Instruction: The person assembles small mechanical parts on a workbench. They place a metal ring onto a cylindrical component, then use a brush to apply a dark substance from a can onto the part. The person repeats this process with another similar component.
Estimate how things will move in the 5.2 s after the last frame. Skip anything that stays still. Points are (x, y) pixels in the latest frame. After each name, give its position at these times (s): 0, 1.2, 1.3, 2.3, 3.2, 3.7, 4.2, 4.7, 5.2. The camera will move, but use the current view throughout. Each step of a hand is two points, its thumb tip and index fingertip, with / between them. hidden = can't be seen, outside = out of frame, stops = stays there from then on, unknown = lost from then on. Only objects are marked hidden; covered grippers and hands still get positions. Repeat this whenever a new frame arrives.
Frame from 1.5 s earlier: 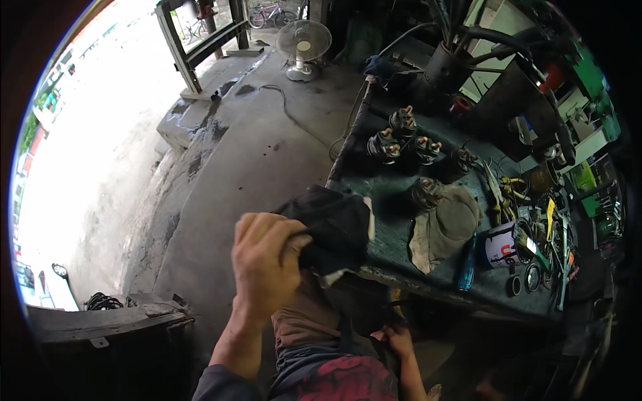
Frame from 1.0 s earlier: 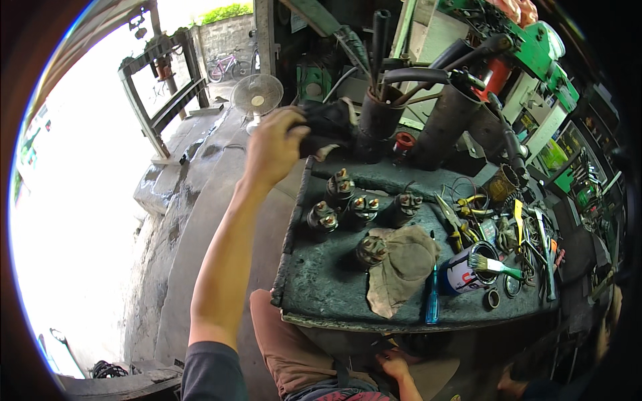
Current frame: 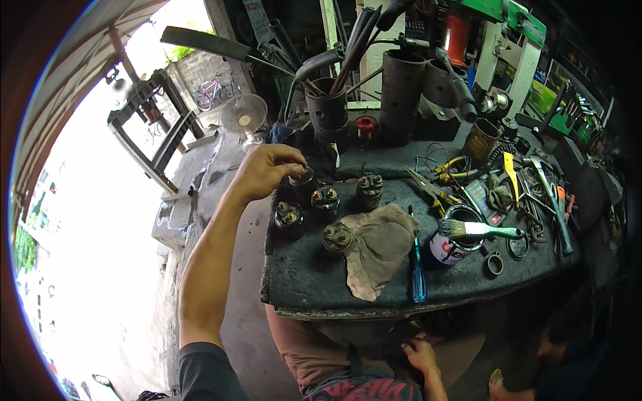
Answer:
black cylindrical solenoid with copper studs: (302, 182) (362, 290) (366, 289) (364, 281) (364, 281) (376, 331) (380, 329) (379, 326) (378, 335)
ring-shaped roll of black tape: (494, 265) (494, 265) (494, 265) (401, 343) (414, 321) (422, 331) (410, 334) (408, 344) (427, 342)
left hand: (296, 170)/(302, 164) (340, 290)/(354, 283) (343, 286)/(357, 280) (393, 357)/(393, 318) (377, 298)/(347, 265) (387, 352)/(379, 297) (390, 347)/(387, 321) (390, 342)/(388, 334) (385, 346)/(372, 298)
right hand: (404, 346)/(405, 342) (492, 311)/(495, 301) (496, 304)/(499, 293) (406, 357)/(404, 341) (400, 336)/(410, 308) (412, 368)/(419, 349) (394, 366)/(408, 350) (393, 354)/(402, 330) (411, 345)/(412, 336)

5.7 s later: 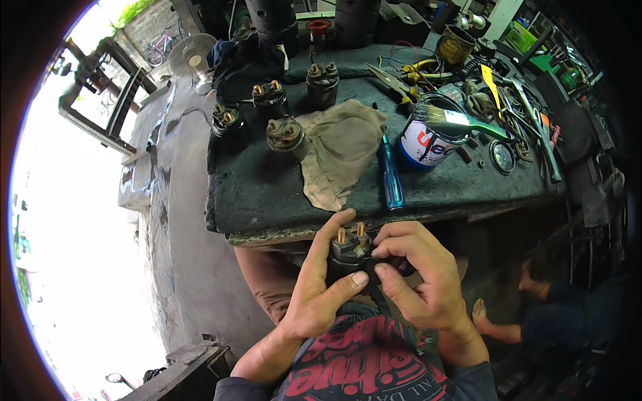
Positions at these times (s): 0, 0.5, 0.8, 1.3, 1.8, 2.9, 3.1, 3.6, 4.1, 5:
black cylindrical solenoid with copper studs: (350, 256) (355, 261) (360, 262) (355, 265) (351, 273) (362, 270) (361, 270) (360, 280) (362, 285) (364, 278)
ring-shaped roll of black tape: (398, 264) (403, 265) (403, 266) (396, 266) (393, 271) (405, 275) (407, 276) (404, 277) (412, 279) (403, 276)
left hand: (365, 276)/(348, 214) (367, 284)/(351, 217) (371, 288)/(359, 220) (359, 273)/(363, 225) (349, 276)/(363, 230) (365, 272)/(369, 231) (370, 278)/(370, 235) (351, 273)/(376, 238) (349, 282)/(372, 244) (348, 263)/(362, 249)
right hand: (380, 271)/(382, 251) (383, 273)/(386, 259) (381, 275)/(384, 260) (372, 278)/(382, 257) (374, 295)/(402, 284) (381, 282)/(388, 266) (381, 286)/(388, 266) (383, 298)/(404, 279) (385, 293)/(395, 264) (375, 288)/(386, 260)

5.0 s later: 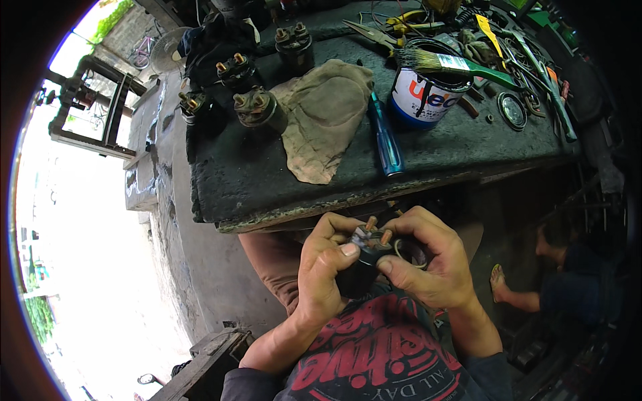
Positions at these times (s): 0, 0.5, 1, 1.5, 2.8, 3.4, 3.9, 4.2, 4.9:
left hand: (344, 242)/(361, 224) (362, 234)/(373, 214) (351, 241)/(372, 216) (347, 236)/(367, 213) (359, 231)/(371, 226) (353, 232)/(377, 227) (342, 237)/(376, 237) (342, 225)/(367, 223) (353, 235)/(368, 229)
right hand: (377, 269)/(388, 235) (377, 272)/(397, 254) (389, 263)/(400, 251) (395, 269)/(414, 262) (382, 269)/(395, 257) (391, 263)/(404, 263) (390, 263)/(402, 263) (386, 255)/(399, 259) (388, 280)/(403, 267)

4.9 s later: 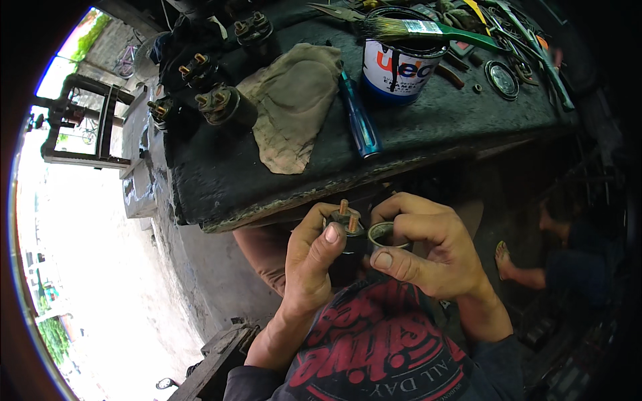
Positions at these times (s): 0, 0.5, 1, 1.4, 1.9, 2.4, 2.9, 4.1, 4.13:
black cylindrical solenoid with copper studs: (344, 241) (346, 250) (346, 251) (346, 254) (355, 242) (356, 245) (352, 252) (353, 258) (353, 258)
ring-shaped roll of black tape: (388, 240) (397, 233) (401, 235) (391, 236) (394, 242) (403, 234) (404, 236) (392, 247) (391, 246)
left hand: (329, 225)/(352, 216) (315, 220)/(358, 226) (315, 225)/(357, 226) (310, 227)/(360, 231) (342, 219)/(366, 217) (332, 217)/(365, 222) (316, 221)/(363, 223) (346, 239)/(363, 232) (345, 239)/(363, 232)
right hand: (372, 271)/(390, 255) (371, 258)/(395, 248) (374, 263)/(393, 250) (368, 261)/(389, 245) (368, 264)/(382, 242) (379, 253)/(399, 251) (377, 255)/(396, 256) (373, 264)/(389, 248) (374, 264)/(391, 246)

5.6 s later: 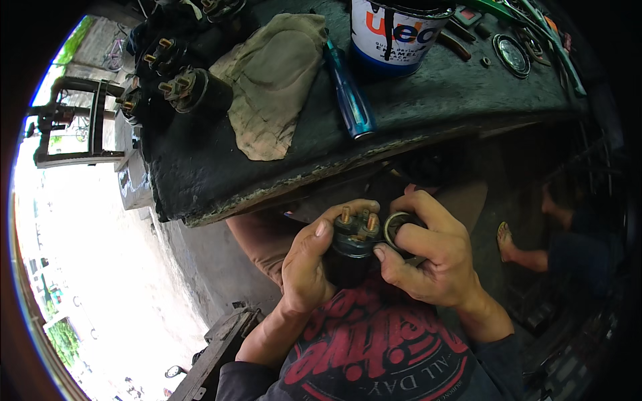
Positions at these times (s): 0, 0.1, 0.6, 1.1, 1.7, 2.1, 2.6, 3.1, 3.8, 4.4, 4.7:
black cylindrical solenoid with copper studs: (353, 247) (352, 247) (354, 246) (349, 278) (329, 273) (269, 254) (302, 216) (264, 109) (258, 119) (259, 120) (247, 138)
ring-shaped roll of black tape: (404, 233) (404, 233) (390, 252) (446, 200) (508, 128) (457, 72) stops
green-handled paintbrush: (480, 5) (480, 5) (480, 5) (480, 5) (480, 5) (480, 5) (480, 5) (435, 5) outside outside outside
left hand: (320, 222)/(366, 201) (321, 233)/(369, 204) (370, 258)/(356, 221) (366, 291)/(358, 270) (348, 278)/(341, 250) (215, 221)/(274, 195) (298, 188)/(285, 159) (306, 100)/(262, 72) (252, 109)/(250, 85) (231, 106)/(225, 86) (208, 125)/(207, 108)
right hand: (377, 256)/(400, 249) (376, 256)/(400, 250) (373, 263)/(372, 227) (376, 288)/(380, 281) (482, 129)/(496, 102) (457, 142)/(465, 114) (314, 265)/(329, 183) (491, 8)/(464, 10) outside unknown

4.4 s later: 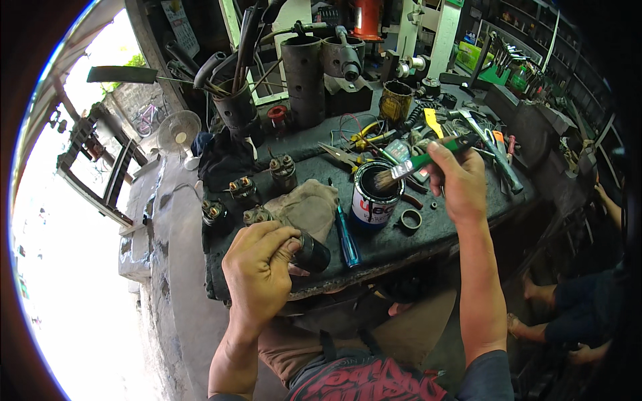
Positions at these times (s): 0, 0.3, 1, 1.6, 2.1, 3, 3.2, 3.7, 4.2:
black cylindrical solenoid with copper studs: (307, 252) (298, 259) (310, 272) (313, 278) (312, 284) (315, 292) (311, 293) (319, 290) (331, 295)
green-handled paintbrush: (413, 164) (426, 166) (376, 264) (394, 280) (398, 280) (387, 290) (393, 296) (410, 289) (410, 278)
left hand: (293, 241)/(293, 231) (277, 247)/(279, 239) (284, 265)/(283, 256) (286, 271)/(282, 263) (285, 278)/(283, 268) (289, 289)/(287, 279) (284, 287)/(284, 279) (293, 290)/(295, 280) (307, 310)/(316, 295)
right hand: (430, 142)/(429, 149) (452, 148)/(448, 156) (409, 254)/(397, 256) (422, 265)/(412, 266) (424, 268)/(415, 270) (411, 308)/(406, 290) (417, 310)/(411, 296) (433, 305)/(423, 287) (448, 288)/(426, 269)

